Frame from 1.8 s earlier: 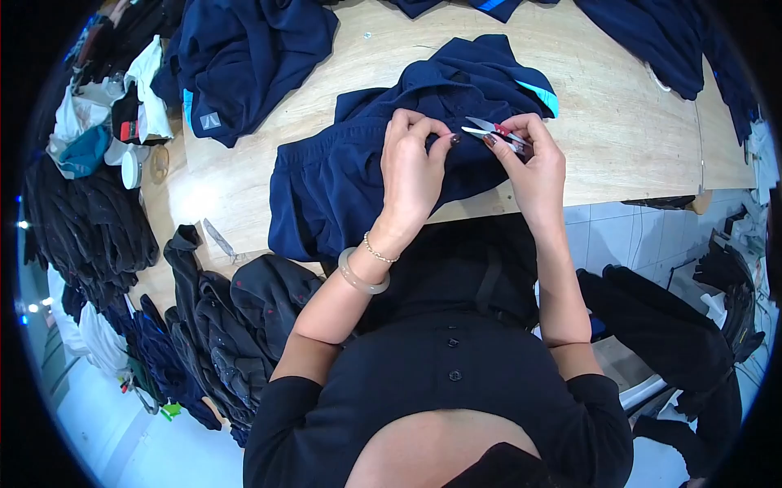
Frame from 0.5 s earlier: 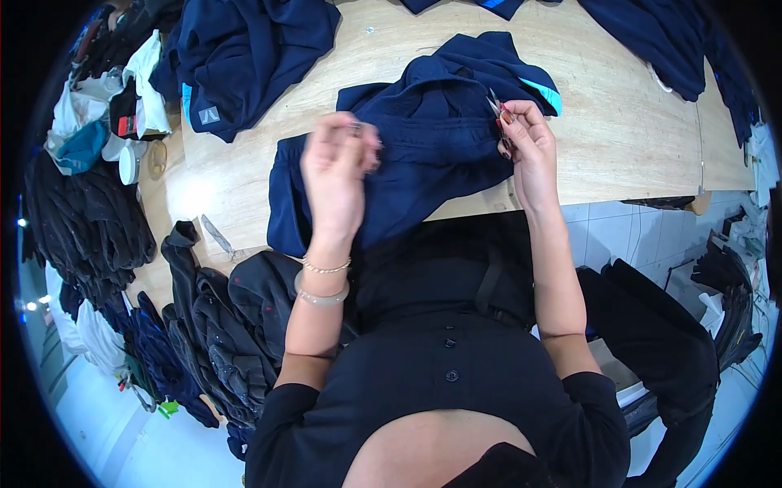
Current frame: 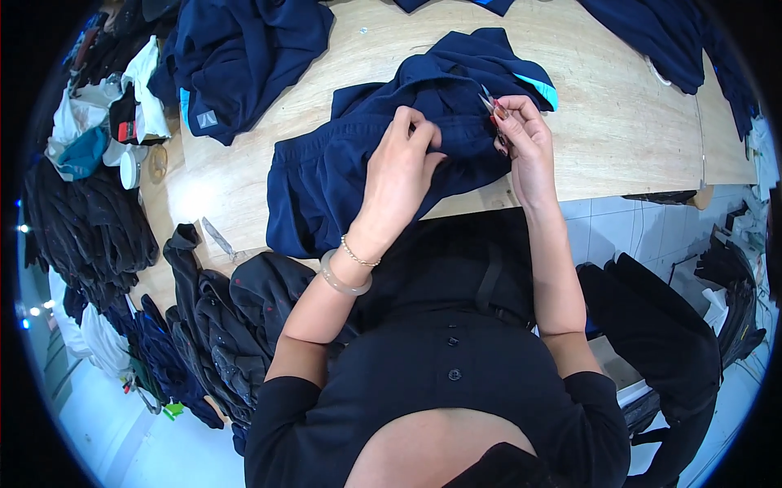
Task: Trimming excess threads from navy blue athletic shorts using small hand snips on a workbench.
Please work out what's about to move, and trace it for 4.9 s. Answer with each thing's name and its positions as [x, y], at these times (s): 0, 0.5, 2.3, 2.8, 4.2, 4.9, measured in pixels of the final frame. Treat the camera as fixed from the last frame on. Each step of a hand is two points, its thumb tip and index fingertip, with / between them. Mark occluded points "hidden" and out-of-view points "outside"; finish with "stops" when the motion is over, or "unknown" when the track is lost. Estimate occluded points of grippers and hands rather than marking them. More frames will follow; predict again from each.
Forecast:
red-handled thread snips: [496, 112] [492, 122] [467, 137] [519, 95] [492, 126] [487, 131]
left hand: [437, 158]/[431, 138] [419, 141]/[422, 134] [422, 135]/[422, 135] [464, 128]/[456, 115] [438, 122]/[437, 85] [437, 124]/[439, 97]
right hand: [501, 111]/[497, 106] [480, 131]/[491, 115] [473, 142]/[480, 133] [524, 99]/[519, 102] [484, 135]/[501, 122] [477, 140]/[492, 125]

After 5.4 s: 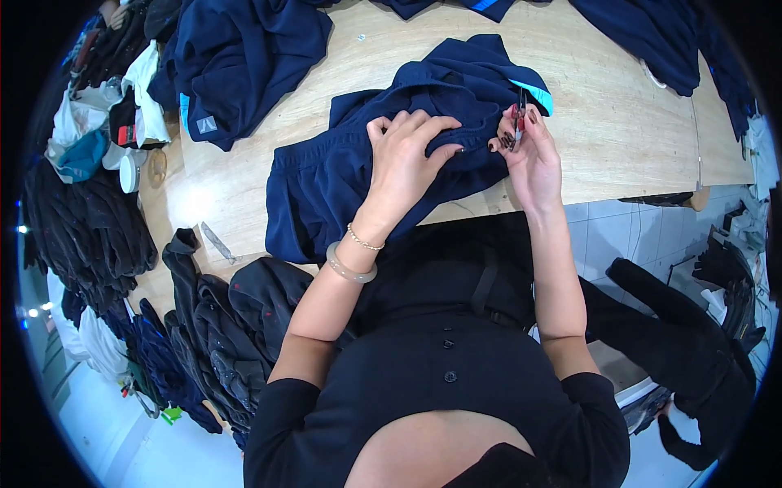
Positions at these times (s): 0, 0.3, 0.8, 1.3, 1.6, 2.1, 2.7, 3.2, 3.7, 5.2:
navy shorts with turquoise trim: [407, 146] [408, 147] [406, 146] [405, 147] [407, 146] [403, 147] [400, 149] [401, 148] [401, 148] [387, 149]
red-handled thread snips: [519, 120] [514, 114] [494, 113] [496, 113] [498, 113] [472, 133] [455, 135] [457, 130] [454, 129] [509, 124]
left hand: [452, 148]/[452, 131] [429, 124]/[429, 123] [368, 93]/[373, 93] [438, 136]/[431, 122] [432, 130]/[431, 126] [420, 122]/[418, 124] [418, 121]/[418, 123] [419, 121]/[416, 122] [418, 120]/[416, 122] [293, 195]/[281, 203]
right hand: [529, 115]/[511, 113] [525, 112]/[507, 111] [498, 113]/[491, 110] [502, 111]/[492, 112] [503, 110]/[493, 111] [467, 140]/[489, 136] [457, 141]/[466, 132] [456, 137]/[468, 128] [456, 136]/[467, 128] [503, 134]/[503, 118]

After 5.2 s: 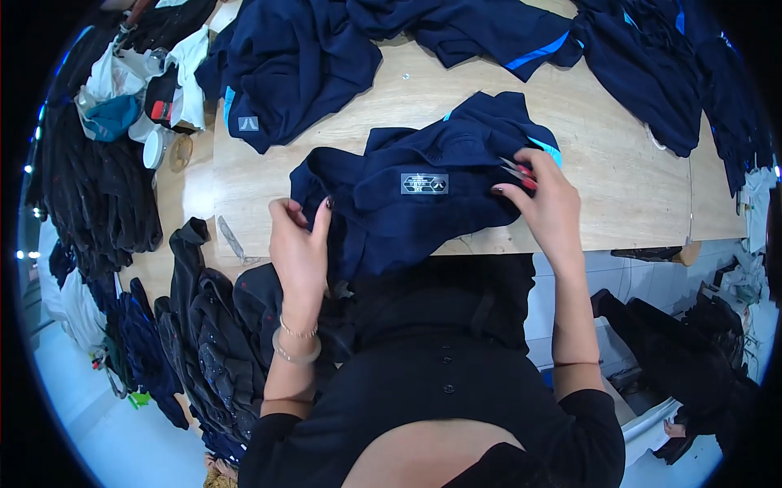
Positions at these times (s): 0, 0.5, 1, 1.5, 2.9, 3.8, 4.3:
navy shorts with turquoise trim: [415, 183] [429, 174] [432, 179] [428, 176] [435, 170] stops
red-handled thread snips: [523, 176] [604, 168] [588, 164] [550, 119] [558, 132] [548, 132] [548, 130]
left hand: [320, 209]/[307, 214] [256, 193]/[261, 184] [299, 173]/[312, 171] [430, 161]/[427, 129] [425, 148]/[436, 131] [408, 152]/[409, 151] [424, 138]/[424, 139]
right hand: [516, 184]/[519, 170] [590, 155]/[591, 148] [561, 166]/[563, 152] [521, 119]/[515, 106] [531, 123]/[520, 115] [519, 126]/[506, 115] [518, 125]/[505, 113]

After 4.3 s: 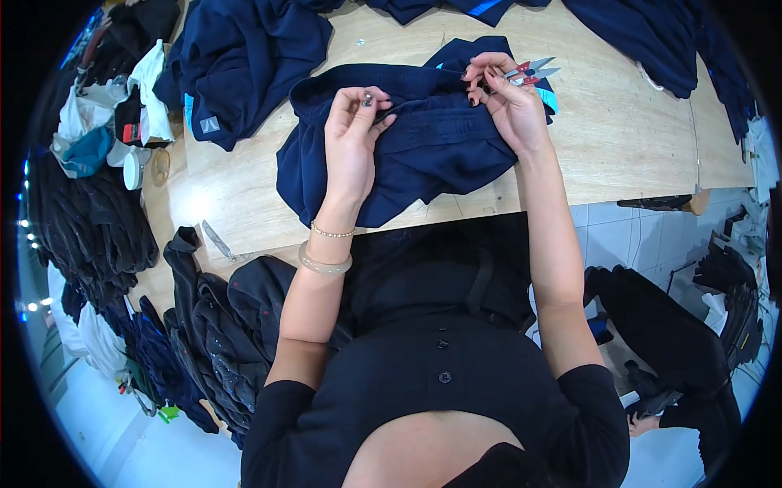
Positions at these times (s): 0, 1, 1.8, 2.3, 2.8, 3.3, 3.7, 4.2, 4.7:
red-handled thread snips: [525, 73] [525, 73] [525, 73] [525, 72] [513, 61] [500, 50] [472, 117] [473, 113] [464, 112]
left hand: [385, 101]/[385, 102] [431, 124]/[418, 114] [412, 196]/[408, 190] [426, 124]/[421, 121] [421, 129]/[423, 123] [418, 111]/[423, 114] [420, 110]/[424, 114] [423, 102]/[424, 107] [420, 102]/[421, 107]

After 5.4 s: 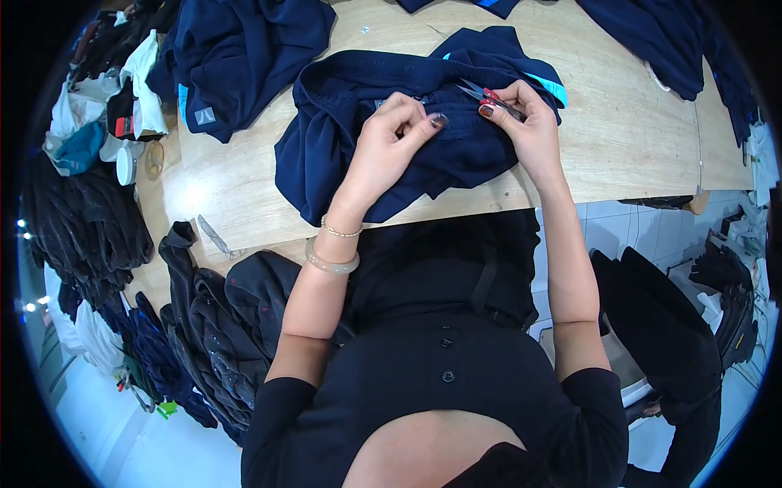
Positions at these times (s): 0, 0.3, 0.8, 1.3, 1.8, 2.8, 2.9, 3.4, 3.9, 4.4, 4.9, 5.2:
red-handled thread snips: [491, 99] [490, 98] [484, 119] [478, 116] [473, 115] [474, 119] [475, 119] [471, 114] [466, 111] stops
left hand: [441, 128]/[427, 138] [439, 117]/[436, 112] [427, 98]/[415, 83] [428, 96]/[416, 79] [424, 96]/[412, 79] [424, 121]/[416, 104] [421, 119]/[414, 100] [415, 120]/[408, 100] [416, 124]/[415, 103] [417, 123]/[416, 104] [419, 122]/[416, 105] [408, 117]/[405, 102]
right hand: [484, 108]/[492, 104] [482, 107]/[492, 104] [484, 126]/[497, 120] [477, 124]/[491, 117] [471, 123]/[485, 116] [476, 129]/[487, 115] [473, 132]/[484, 117] [475, 125]/[483, 112] [473, 121]/[477, 105] [473, 120]/[477, 106] [472, 118]/[477, 107] [466, 121]/[472, 107]

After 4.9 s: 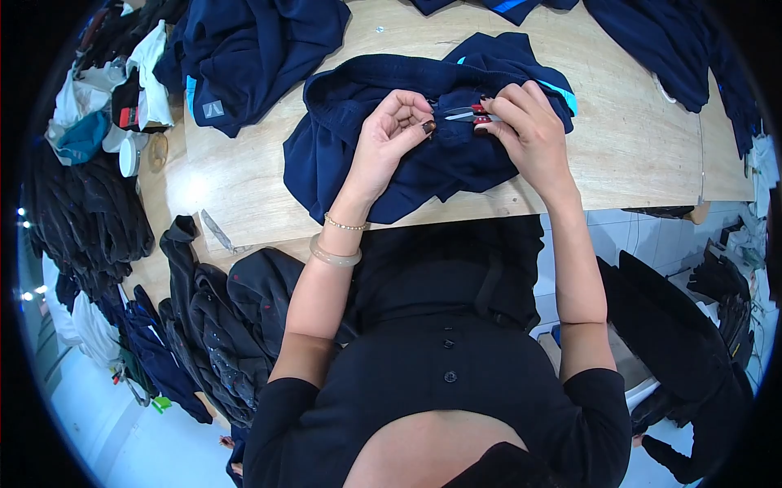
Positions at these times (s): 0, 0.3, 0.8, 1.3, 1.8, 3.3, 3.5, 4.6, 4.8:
red-handled thread snips: [478, 115] [473, 115] [468, 113] [512, 97] [512, 98] [473, 117] [473, 113] [488, 124] [483, 127]
left hand: [432, 124]/[430, 107] [420, 119]/[418, 104] [437, 135]/[431, 108] [449, 135]/[443, 121] [447, 134]/[436, 115] [430, 107]/[434, 108] [428, 107]/[431, 109] [431, 131]/[431, 126] [430, 129]/[430, 125]
right hand: [484, 123]/[490, 113] [478, 126]/[485, 112] [469, 125]/[477, 110] [508, 109]/[516, 101] [505, 109]/[513, 101] [475, 126]/[487, 120] [475, 123]/[487, 116] [488, 134]/[501, 122] [484, 138]/[496, 124]

